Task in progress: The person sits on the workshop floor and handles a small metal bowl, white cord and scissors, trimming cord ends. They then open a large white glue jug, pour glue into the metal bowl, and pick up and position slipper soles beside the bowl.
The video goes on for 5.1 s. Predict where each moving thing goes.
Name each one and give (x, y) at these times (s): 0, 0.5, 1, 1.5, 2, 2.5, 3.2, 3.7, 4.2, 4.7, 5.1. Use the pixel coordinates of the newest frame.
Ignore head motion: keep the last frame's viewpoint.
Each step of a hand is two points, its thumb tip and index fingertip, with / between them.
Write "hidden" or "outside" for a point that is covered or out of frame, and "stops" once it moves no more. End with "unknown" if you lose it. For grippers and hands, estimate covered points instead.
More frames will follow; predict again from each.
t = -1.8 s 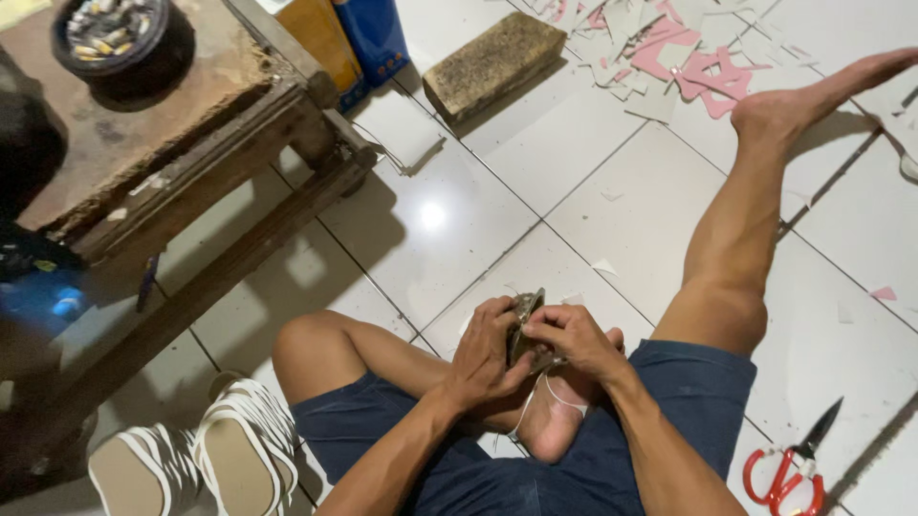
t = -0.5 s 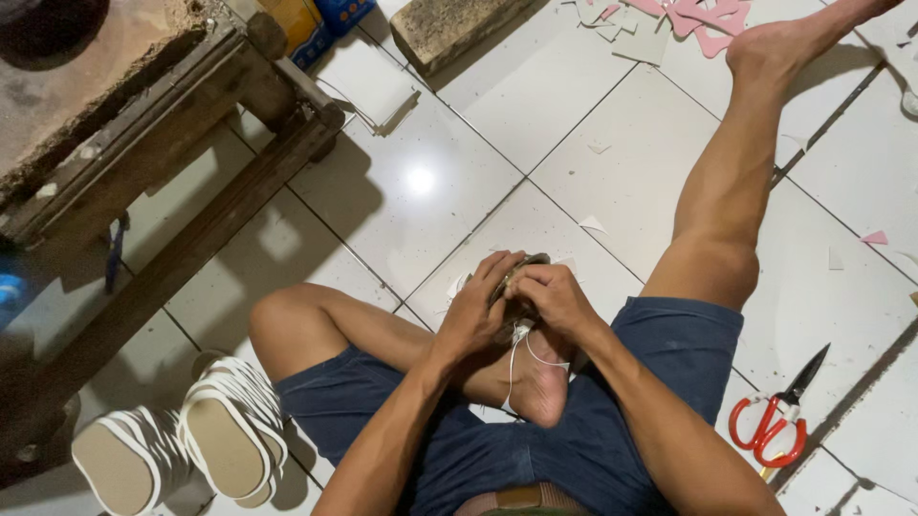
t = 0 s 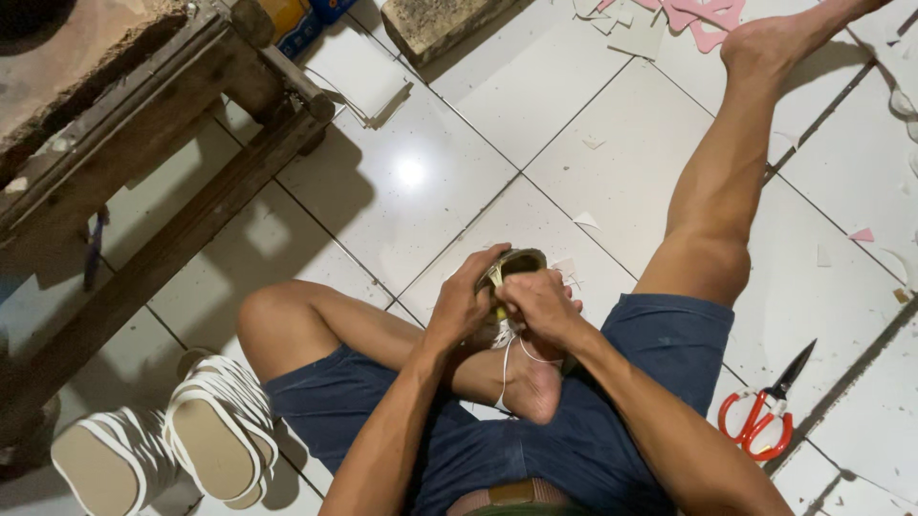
small metal bowl: (516, 281) (480, 268) (484, 275) (486, 288) (489, 305) (501, 287) (508, 290) (502, 292) (511, 288) stops
stretchy yellowish dried glue film: (498, 278) (487, 279) (476, 280) hidden hidden hidden (513, 307) (502, 303) (506, 294) (521, 316) (527, 328)
left hand: (485, 289)/(508, 247) (454, 259)/(468, 229) (458, 272)/(469, 239) (489, 294)/(480, 250) (470, 258)/(493, 256) (490, 250)/(504, 254) (504, 248)/(514, 256) (495, 249)/(513, 259) (503, 246)/(517, 257) stops
right hand: (507, 293)/(517, 313) (460, 255)/(464, 264) (505, 277)/(502, 298) (494, 256)/(505, 262) (481, 265)/(481, 268) (494, 294)/(501, 306) (532, 334)/(542, 347) (504, 314)/(511, 319) (515, 317)/(522, 335) (540, 367)/(551, 385) (555, 402)/(575, 420)

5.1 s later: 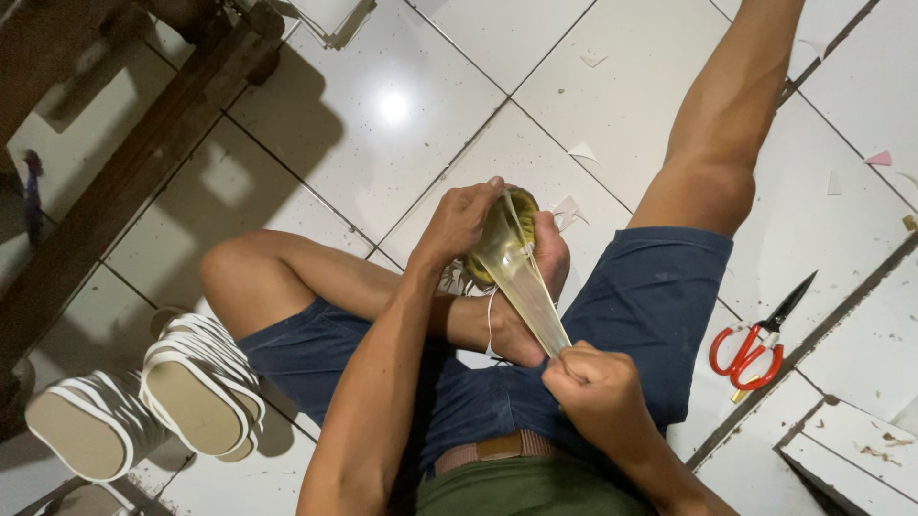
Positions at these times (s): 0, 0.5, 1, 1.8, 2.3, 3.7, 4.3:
small metal bowl: (502, 234) (495, 235) (472, 230) (477, 228) (473, 226) (463, 233) (462, 244)
stretchy yellowish dried glue film: (521, 284) (534, 306) (461, 250) (487, 295) (513, 320) (549, 204) hidden
left hand: (497, 181)/(510, 200) (474, 186)/(501, 196) (456, 192)/(475, 191) (467, 196)/(478, 190) (464, 193)/(475, 185) (433, 185)/(467, 188) (441, 192)/(461, 188)
right hand: (554, 367)/(578, 387) (571, 318)/(581, 313) (458, 256)/(456, 254) (538, 313)/(552, 339) (606, 379)/(623, 400) (506, 190)/(530, 178) (463, 199)/(471, 209)

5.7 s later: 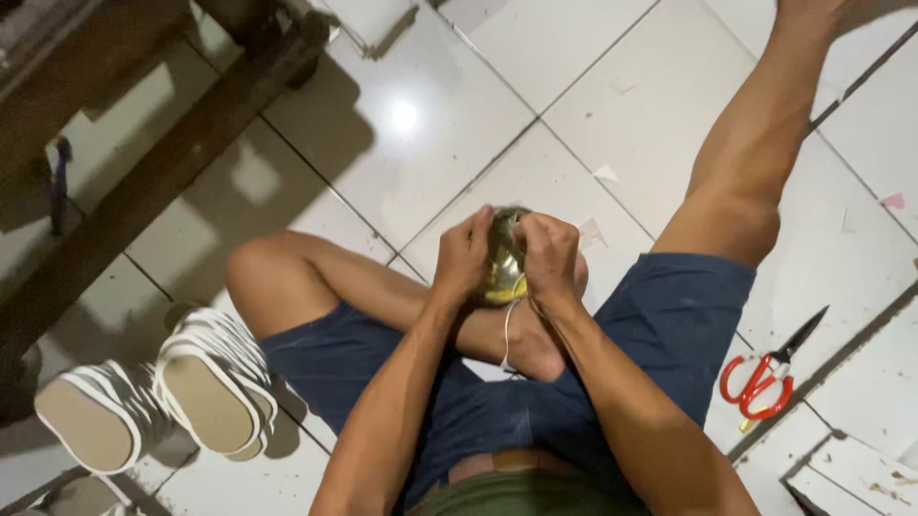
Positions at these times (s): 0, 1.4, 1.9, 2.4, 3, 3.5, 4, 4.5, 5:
small metal bowl: (505, 257) (479, 259) (488, 271) (486, 274) (499, 262) (504, 266) (494, 283) (501, 272) (496, 279)
stretchy yellowish dried glue film: hidden hidden (486, 246) (488, 249) (490, 253) (530, 280) (521, 272) (513, 263) (507, 270)
left hand: (488, 212)/(496, 213) (461, 260)/(458, 236) (474, 226)/(480, 227) (476, 218)/(482, 216) (477, 214)/(480, 229) (482, 222)/(488, 222) (489, 246)/(487, 237) (480, 236)/(483, 231) (474, 238)/(478, 237)
right hand: (519, 228)/(518, 243) (480, 242)/(480, 241) (487, 260)/(489, 264) (488, 250)/(484, 244) (502, 258)/(506, 274) (561, 355)/(565, 362) (500, 243)/(518, 252) (519, 288)/(527, 285) (515, 295)/(509, 295)

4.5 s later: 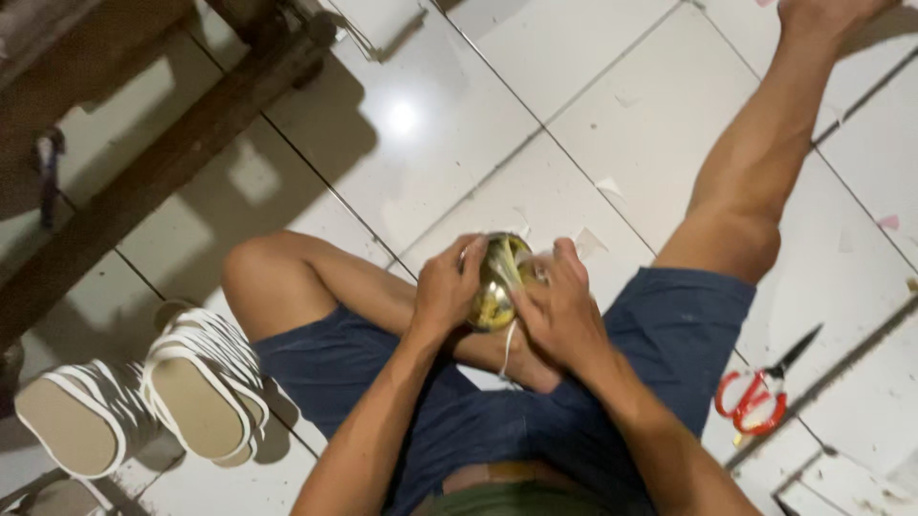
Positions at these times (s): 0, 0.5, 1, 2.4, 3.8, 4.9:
stretchy yellowish dried glue film: (511, 272) (505, 279) (529, 316) hidden (560, 276) (503, 268)
left hand: (478, 243)/(481, 239) (472, 245)/(475, 245) (484, 256)/(484, 244) (473, 245)/(489, 237) (483, 258)/(495, 245) (465, 258)/(478, 243)
right hand: (517, 297)/(524, 294) (511, 305)/(505, 305) (554, 366)/(551, 365) (496, 261)/(489, 273) (593, 272)/(585, 270) (500, 276)/(513, 276)

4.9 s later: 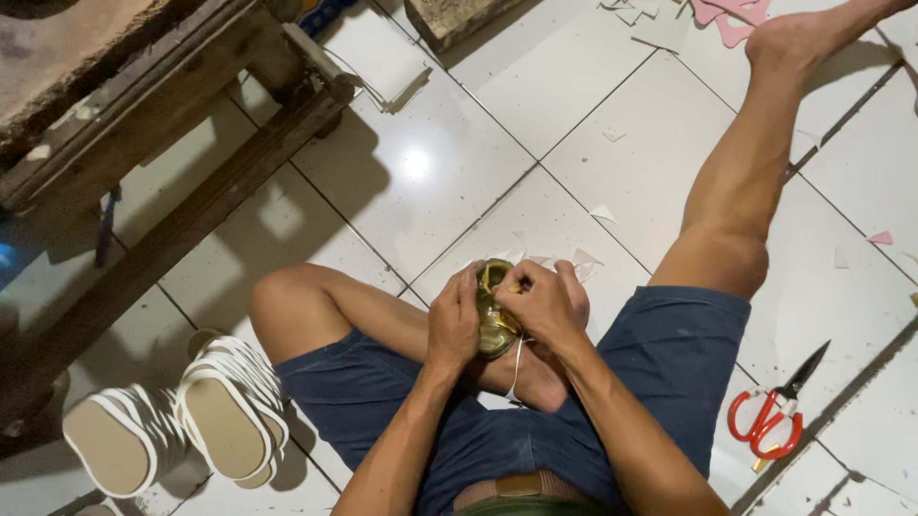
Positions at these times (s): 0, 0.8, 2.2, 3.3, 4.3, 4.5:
small metal bowl: (496, 308) (488, 319) (508, 284) (528, 288) stops
stretchy yellowish dried glue film: (505, 287) hidden (508, 271) (538, 276) (529, 305) (538, 323)
left hand: (467, 276)/(479, 263) (462, 270)/(469, 269) (487, 251)/(500, 248) (506, 264)/(516, 259) (500, 251)/(510, 247) (500, 247)/(509, 246)
right hand: (502, 294)/(514, 294) (480, 282)/(482, 282) (514, 271)/(508, 272) (524, 279)/(545, 267) (528, 287)/(529, 295) (550, 329)/(548, 348)

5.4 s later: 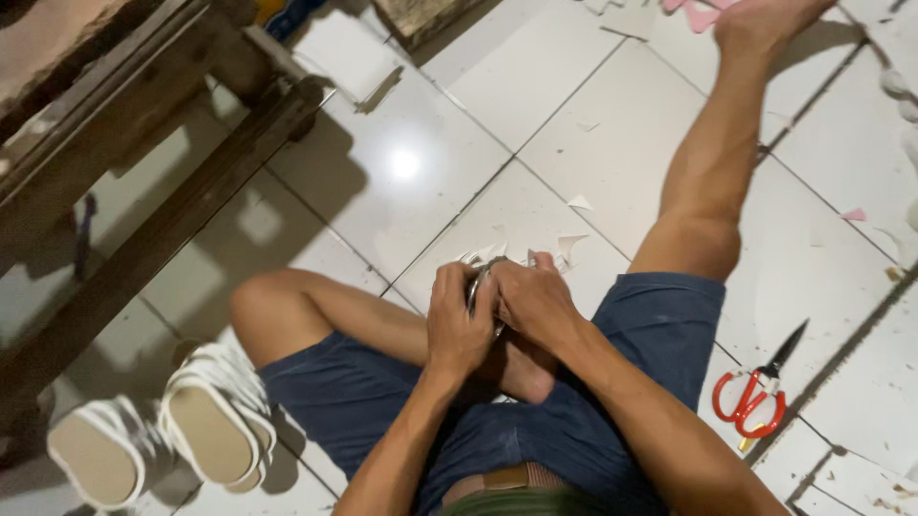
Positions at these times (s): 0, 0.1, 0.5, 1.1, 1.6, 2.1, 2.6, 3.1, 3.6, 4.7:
small metal bowl: (485, 294) (489, 292) (479, 299) (485, 299) (473, 298) (481, 299) (496, 298) (454, 286) (488, 287) (496, 286)
stretchy yellowish dried glue film: hidden hidden hidden hidden (462, 281) (489, 314) (503, 290) (501, 301) (500, 311) (520, 352)
left hand: (485, 283)/(477, 267) (472, 276)/(469, 258) (442, 269)/(466, 256) (458, 270)/(473, 258) (444, 263)/(466, 257) (448, 263)/(467, 260) (478, 279)/(488, 265) (435, 279)/(437, 254) (468, 253)/(481, 250) (467, 255)/(479, 252)
right hand: (491, 297)/(499, 290) (482, 290)/(489, 295) (529, 272)/(525, 258) (471, 283)/(478, 295) (469, 267)/(466, 280) (511, 294)/(527, 316) (499, 285)/(522, 262) (449, 270)/(457, 270) (506, 305)/(512, 319) (550, 346)/(562, 371)

